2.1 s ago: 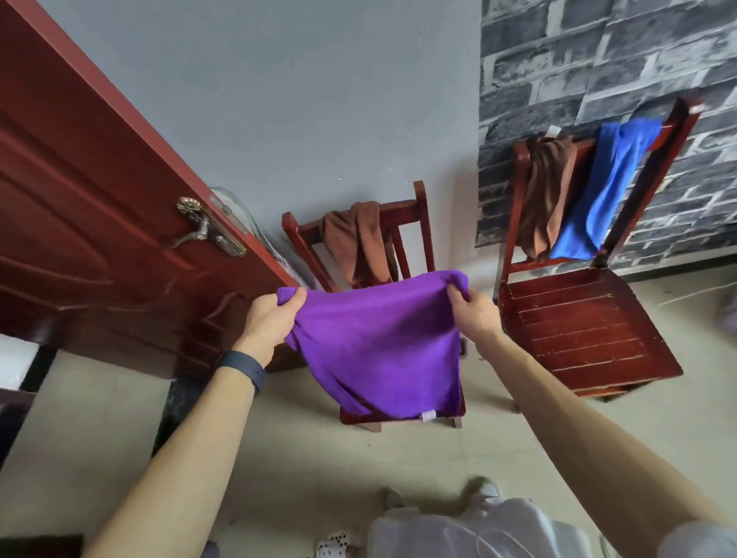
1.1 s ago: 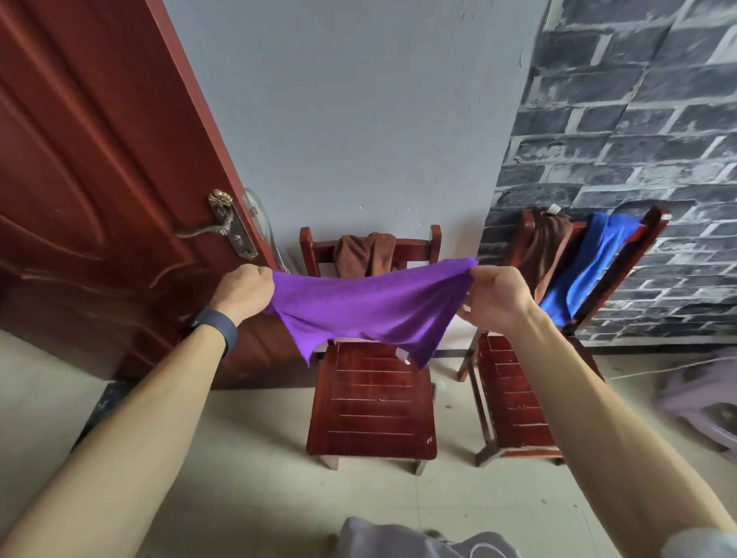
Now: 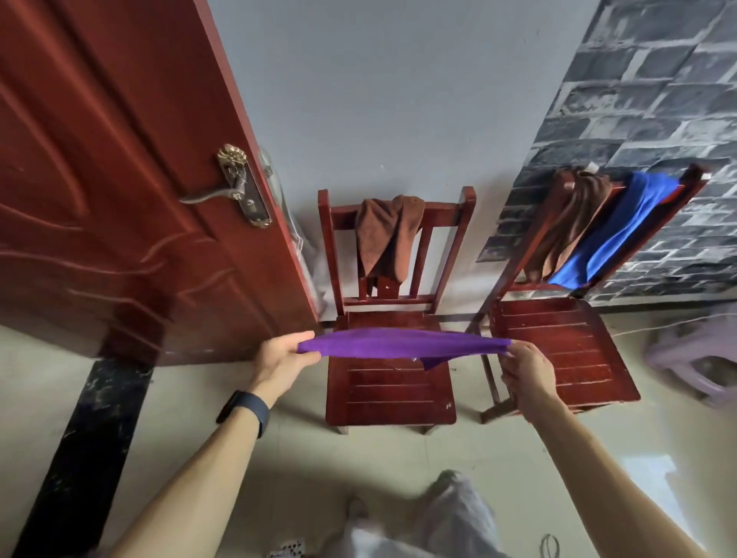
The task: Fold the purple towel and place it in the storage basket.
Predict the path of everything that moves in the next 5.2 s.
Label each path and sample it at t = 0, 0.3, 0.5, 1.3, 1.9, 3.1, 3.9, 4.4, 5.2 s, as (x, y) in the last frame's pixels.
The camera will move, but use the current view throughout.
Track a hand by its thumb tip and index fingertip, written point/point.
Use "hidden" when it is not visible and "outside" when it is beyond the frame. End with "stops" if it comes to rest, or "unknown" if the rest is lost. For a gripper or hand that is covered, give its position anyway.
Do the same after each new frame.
purple towel: (401, 345) (404, 394) (396, 386) (390, 355) (393, 352) (402, 353) (397, 339) (398, 297) (390, 380)
left hand: (318, 360)/(313, 338) (321, 376)/(320, 371) (329, 332)/(327, 330) (349, 387)/(333, 388) (350, 397)/(349, 399) (338, 354)/(333, 351) (328, 322)/(326, 321) (330, 286)/(329, 284) (340, 403)/(336, 401)
right hand: (506, 353)/(499, 348) (507, 376)/(502, 368) (486, 335)/(480, 332) (433, 388)/(446, 391) (458, 388)/(459, 393) (475, 347)/(478, 350) (487, 336)/(481, 328) (486, 298)/(478, 287) (459, 408)/(455, 405)

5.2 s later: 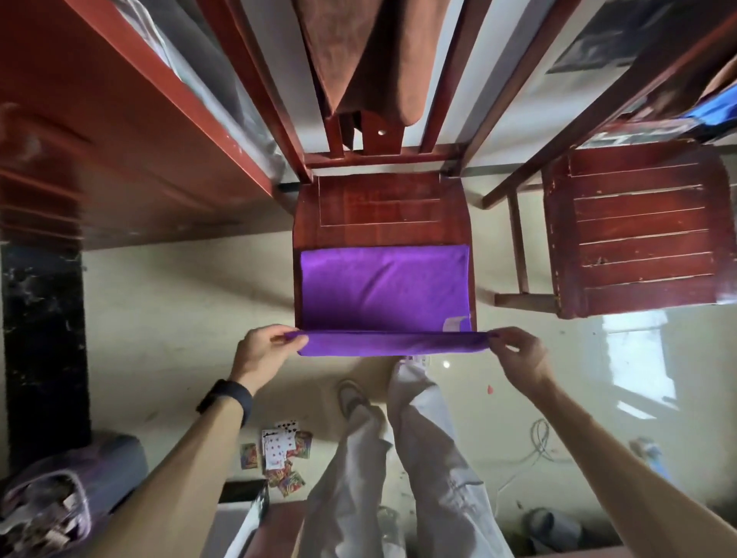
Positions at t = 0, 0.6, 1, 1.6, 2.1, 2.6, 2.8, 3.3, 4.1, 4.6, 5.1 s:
purple towel: (386, 303) (386, 287) (387, 287) (382, 286) (383, 261) (383, 264) (382, 264) (392, 315) (394, 272) stops
left hand: (307, 341)/(302, 338) (308, 248)/(306, 251) (304, 246)/(301, 250) (360, 288)/(348, 259) (374, 240)/(387, 210) (360, 335)/(349, 336) (358, 340)/(359, 347) (352, 385)/(342, 378) (356, 233)/(351, 247) (359, 236)/(345, 235) (374, 263)/(367, 234)
right hand: (492, 343)/(486, 339) (471, 245)/(470, 248) (468, 241)/(468, 248) (399, 282)/(410, 255) (406, 318)/(443, 297) (412, 332)/(431, 335) (414, 332)/(419, 334) (434, 390)/(447, 392) (436, 233)/(438, 246) (433, 232)/(445, 245) (411, 262)/(430, 238)

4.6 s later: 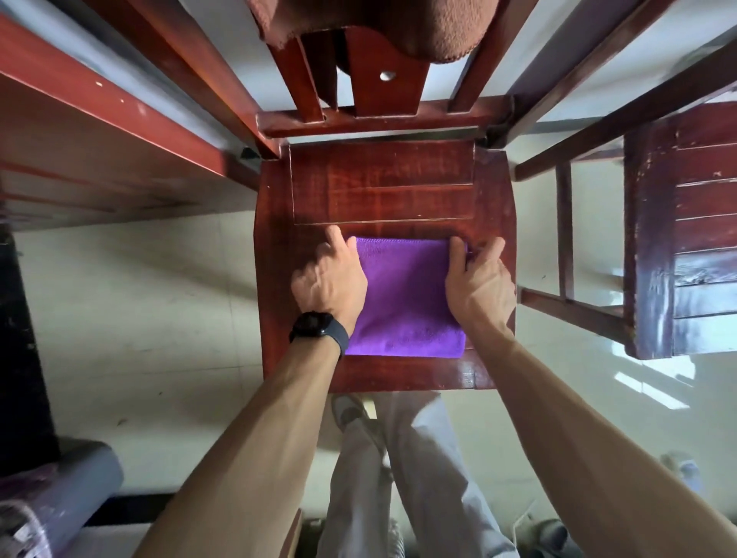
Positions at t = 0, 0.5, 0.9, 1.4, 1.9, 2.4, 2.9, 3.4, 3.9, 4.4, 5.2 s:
purple towel: (404, 297) (397, 296) (399, 299) (435, 323) hidden hidden hidden hidden hidden outside outside
left hand: (351, 243)/(331, 239) (374, 280)/(363, 237) (354, 286)/(326, 272) (370, 311)/(363, 282) unknown
right hand: (462, 239)/(478, 256) (427, 279)/(456, 243) (437, 294)/(459, 281) (497, 328)/(507, 304) unknown

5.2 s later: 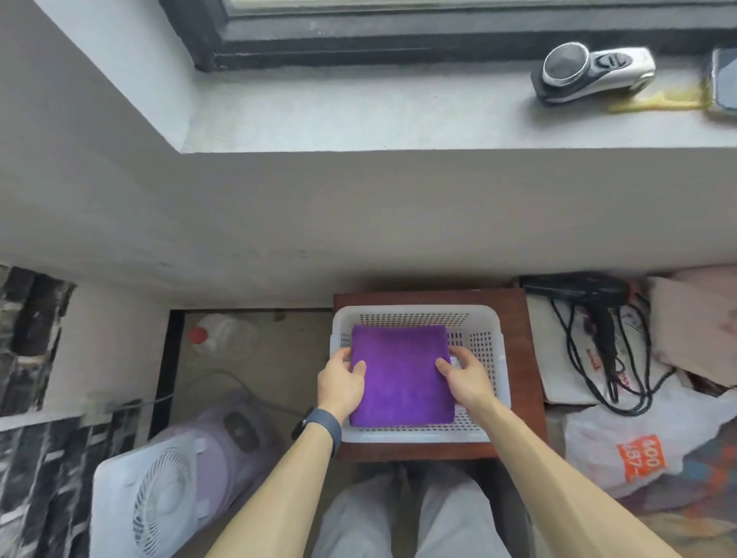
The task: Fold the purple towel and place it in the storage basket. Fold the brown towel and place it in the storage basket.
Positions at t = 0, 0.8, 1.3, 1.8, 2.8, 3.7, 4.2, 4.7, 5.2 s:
left hand: (361, 359)/(354, 348) (392, 363)/(380, 330) (396, 359)/(380, 331) (366, 414)/(342, 374) unknown
right hand: (439, 356)/(441, 347) (434, 353)/(437, 343) (431, 352)/(441, 348) (432, 413)/(433, 398) unknown

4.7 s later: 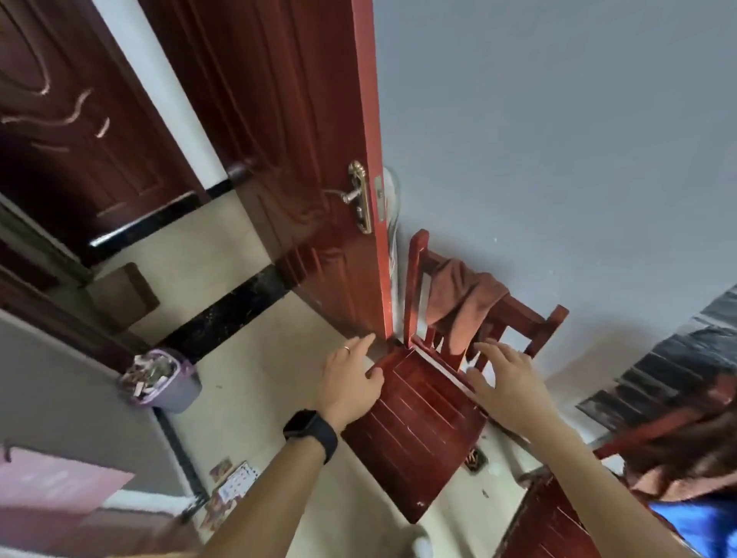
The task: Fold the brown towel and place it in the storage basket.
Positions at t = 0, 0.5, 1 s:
left hand: (377, 367)/(371, 332) (475, 288)/(463, 257) (474, 245)/(476, 248)
right hand: (470, 368)/(476, 344) (501, 338)/(528, 298) (497, 314)/(524, 299)

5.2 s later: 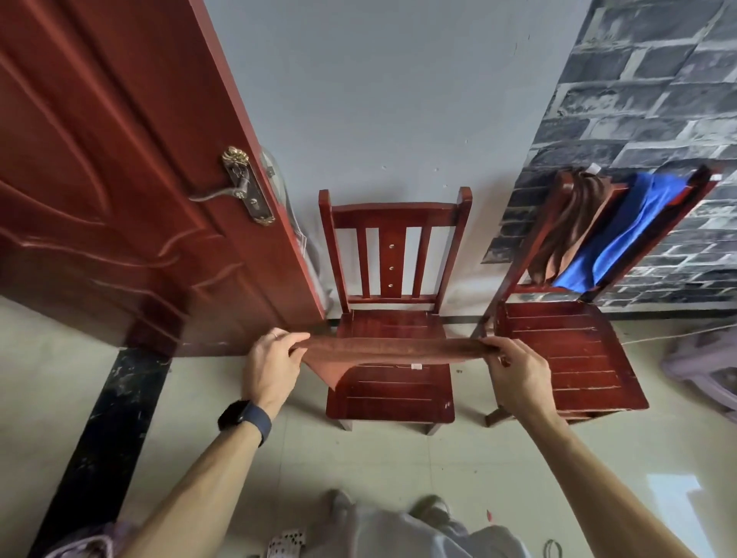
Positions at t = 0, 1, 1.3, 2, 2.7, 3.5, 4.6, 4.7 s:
reddish-brown towel: (386, 353) (390, 367) (388, 351) (388, 344) (393, 358) (392, 357) (402, 336) (404, 330)
left hand: (304, 354)/(308, 339) (338, 355)/(333, 342) (337, 335)/(330, 320) (345, 304)/(344, 294) (344, 406)/(337, 408) (343, 407)/(337, 405) (349, 312)/(347, 303) (342, 305)/(339, 301)
right hand: (488, 356)/(484, 342) (466, 358)/(459, 353) (460, 340)/(455, 335) (436, 308)/(438, 302) (434, 420)/(444, 425) (441, 412)/(448, 413) (472, 321)/(478, 310) (481, 314)/(483, 307)

